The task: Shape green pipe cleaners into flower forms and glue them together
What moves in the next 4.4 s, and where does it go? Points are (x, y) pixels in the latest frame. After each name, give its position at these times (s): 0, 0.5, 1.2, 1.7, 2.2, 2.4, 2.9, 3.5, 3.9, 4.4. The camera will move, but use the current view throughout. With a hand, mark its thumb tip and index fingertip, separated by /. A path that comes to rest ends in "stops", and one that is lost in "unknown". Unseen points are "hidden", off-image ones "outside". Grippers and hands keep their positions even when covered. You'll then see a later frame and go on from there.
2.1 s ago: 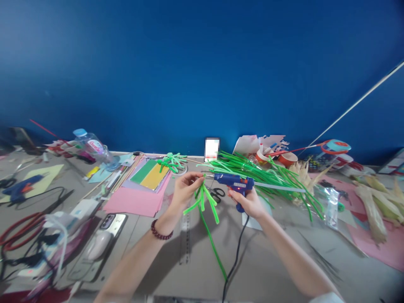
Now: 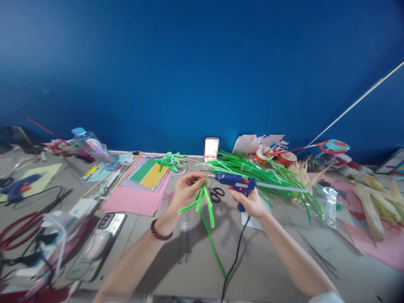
blue hot glue gun: (239, 183) (240, 183) (239, 182) (239, 182) (239, 182) (239, 181) (241, 179) (237, 182) (237, 184) (233, 192)
green pipe cleaner flower: (202, 195) (202, 195) (202, 195) (200, 194) (200, 194) (202, 194) (208, 200) (207, 196) (203, 195) (195, 187)
right hand: (229, 190)/(232, 194) (229, 190)/(233, 195) (230, 188)/(231, 191) (230, 189)/(230, 190) (231, 188)/(231, 191) (231, 188)/(231, 190) (233, 186)/(233, 190) (228, 189)/(231, 193) (227, 192)/(229, 193) (226, 199)/(227, 196)

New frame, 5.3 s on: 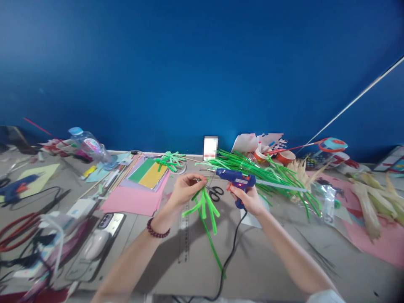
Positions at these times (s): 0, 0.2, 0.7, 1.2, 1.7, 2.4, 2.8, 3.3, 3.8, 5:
blue hot glue gun: (239, 179) (239, 181) (238, 179) (238, 179) (237, 179) (237, 179) (235, 181) (234, 182) (231, 184) (235, 181)
green pipe cleaner flower: (204, 200) (207, 198) (201, 196) (200, 195) (200, 194) (201, 193) (200, 190) stops

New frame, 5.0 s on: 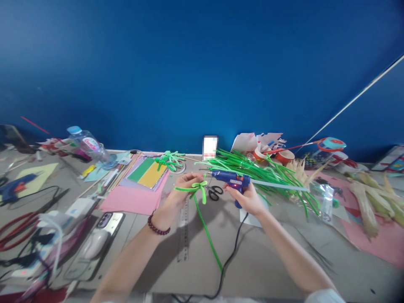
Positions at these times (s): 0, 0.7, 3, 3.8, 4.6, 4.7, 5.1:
blue hot glue gun: (234, 180) (234, 178) (254, 209) (257, 208) stops
green pipe cleaner flower: (198, 187) (200, 190) (185, 180) (186, 184) (187, 185) (193, 189) (200, 192)
long green pipe cleaner: (210, 240) (210, 240) (210, 240) (209, 240) (223, 194) (227, 187) (226, 177)
left hand: (204, 179)/(201, 179) (205, 180)/(203, 181) (189, 168)/(186, 166) (192, 168)/(190, 168) (191, 168)/(188, 167) (192, 170)/(190, 169) (198, 174)/(196, 174)
right hand: (225, 187)/(225, 189) (227, 186)/(226, 187) (259, 205)/(263, 222) (194, 205)/(198, 201) (228, 194)/(218, 196) (228, 187)/(221, 191) (233, 177)/(226, 178)

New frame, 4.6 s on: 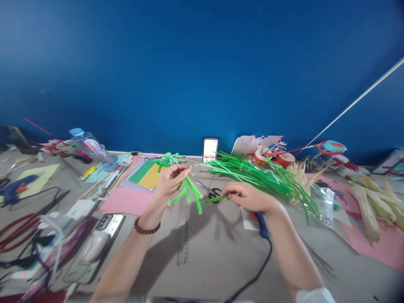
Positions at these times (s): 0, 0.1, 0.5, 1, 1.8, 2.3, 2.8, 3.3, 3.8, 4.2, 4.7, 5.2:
green pipe cleaner flower: (188, 188) (194, 192) (200, 195) (207, 201) (211, 202) (211, 201) (204, 201) (210, 202) (211, 202) (208, 200) (206, 200) (203, 204)
long green pipe cleaner: (223, 198) (228, 191) (227, 181) (222, 185) (222, 189) (220, 189) (218, 186) (218, 187) (222, 193) (221, 193) (218, 190) (221, 184)
left hand: (191, 171)/(189, 170) (193, 173)/(191, 172) (198, 177)/(197, 177) (205, 183)/(203, 183) (205, 186)/(204, 180) (204, 185)/(209, 181) (204, 181)/(204, 180) (205, 184)/(204, 178) (203, 186)/(206, 184) (202, 185)/(207, 181) (203, 181)/(205, 180) (211, 186)/(209, 187)
right hand: (229, 197)/(218, 199) (229, 190)/(222, 194) (233, 180)/(226, 181) (223, 186)/(217, 185) (218, 186)/(217, 194) (217, 187)/(216, 194) (216, 185)/(214, 191) (216, 186)/(215, 192) (216, 189)/(217, 198) (214, 190)/(213, 196) (215, 188)/(211, 192) (218, 182)/(215, 184)

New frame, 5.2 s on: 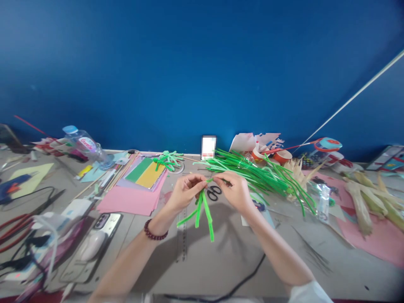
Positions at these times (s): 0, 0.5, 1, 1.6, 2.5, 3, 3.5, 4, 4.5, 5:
green pipe cleaner flower: (201, 201) (204, 207) (201, 199) (195, 202) (204, 203) (200, 195) (203, 196) (202, 195) (204, 185) (205, 200)
left hand: (208, 182)/(207, 184) (206, 188)/(209, 190) (203, 179)/(203, 181) (207, 185)/(206, 186) (203, 187)/(208, 179) (204, 181)/(203, 180) (210, 184)/(208, 184) (209, 185)/(203, 175) (208, 187)/(207, 179) (204, 189)/(211, 188)

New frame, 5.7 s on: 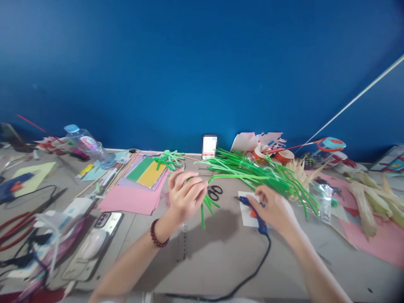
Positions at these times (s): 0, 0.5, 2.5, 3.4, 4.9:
blue hot glue gun: (254, 210) (256, 208) (274, 223) stops
green pipe cleaner flower: (208, 199) (206, 201) (179, 181) (198, 204) (194, 207)
long green pipe cleaner: (230, 176) (231, 174) (197, 154) (215, 183) (212, 183)
left hand: (204, 185)/(208, 186) (201, 182)/(205, 184) (176, 163)/(178, 166) (201, 187)/(209, 188) (201, 182)/(201, 184)
right hand: (250, 195)/(257, 197) (256, 216)/(261, 224) unknown

